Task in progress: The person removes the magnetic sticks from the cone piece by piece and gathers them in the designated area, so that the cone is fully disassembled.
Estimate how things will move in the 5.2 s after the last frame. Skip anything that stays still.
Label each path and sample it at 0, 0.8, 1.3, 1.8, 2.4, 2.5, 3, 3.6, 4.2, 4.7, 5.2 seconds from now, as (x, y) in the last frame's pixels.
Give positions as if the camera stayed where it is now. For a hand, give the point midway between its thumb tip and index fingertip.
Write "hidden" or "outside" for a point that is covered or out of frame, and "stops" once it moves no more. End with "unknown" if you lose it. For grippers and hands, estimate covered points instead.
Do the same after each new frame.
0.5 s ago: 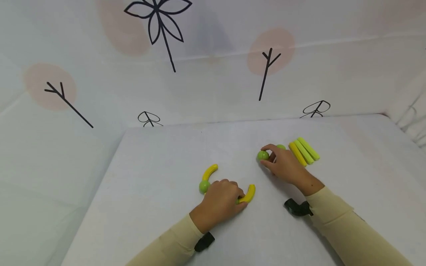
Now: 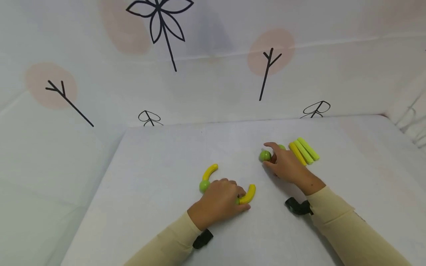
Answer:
curved yellow magnetic stick: (250, 196) (248, 199) (250, 201) (259, 197) (268, 200) (268, 201) (268, 202) hidden hidden hidden (272, 204)
green magnetic ball: (238, 200) (233, 201) (234, 202) (234, 203) (234, 203) (234, 203) (237, 201) (238, 203) (239, 199) (239, 198) (271, 164)
left hand: (253, 202) (242, 204) (243, 205) (244, 206) (244, 206) (244, 206) (247, 203) (230, 209) stops
right hand: (272, 155) (253, 202) (254, 206) (263, 203) (273, 205) (273, 206) (272, 208) (252, 199) (244, 203) (244, 201) (275, 168)

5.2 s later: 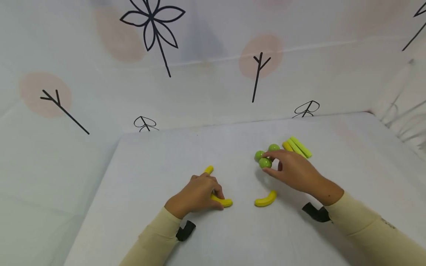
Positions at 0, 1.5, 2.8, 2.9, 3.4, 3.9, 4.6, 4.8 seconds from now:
green magnetic ball: (265, 163) (272, 159) stops
curved yellow magnetic stick: (222, 201) (226, 196) (222, 194) (223, 193) (245, 191) (257, 191) stops
left hand: (229, 207) (233, 198) (222, 189) stops
right hand: (269, 166) (269, 172) (233, 198) (234, 196) (256, 195) (267, 194) stops

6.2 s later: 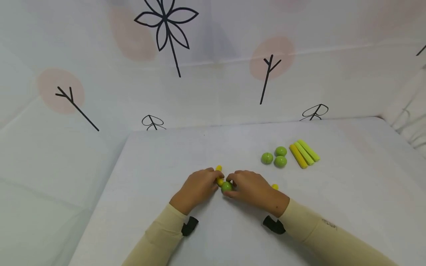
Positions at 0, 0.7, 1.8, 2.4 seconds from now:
green magnetic ball: (226, 188) (232, 189) (268, 142) (268, 143)
curved yellow magnetic stick: (219, 177) (220, 185) stops
right hand: (232, 191) (239, 192) (273, 142) (274, 144)

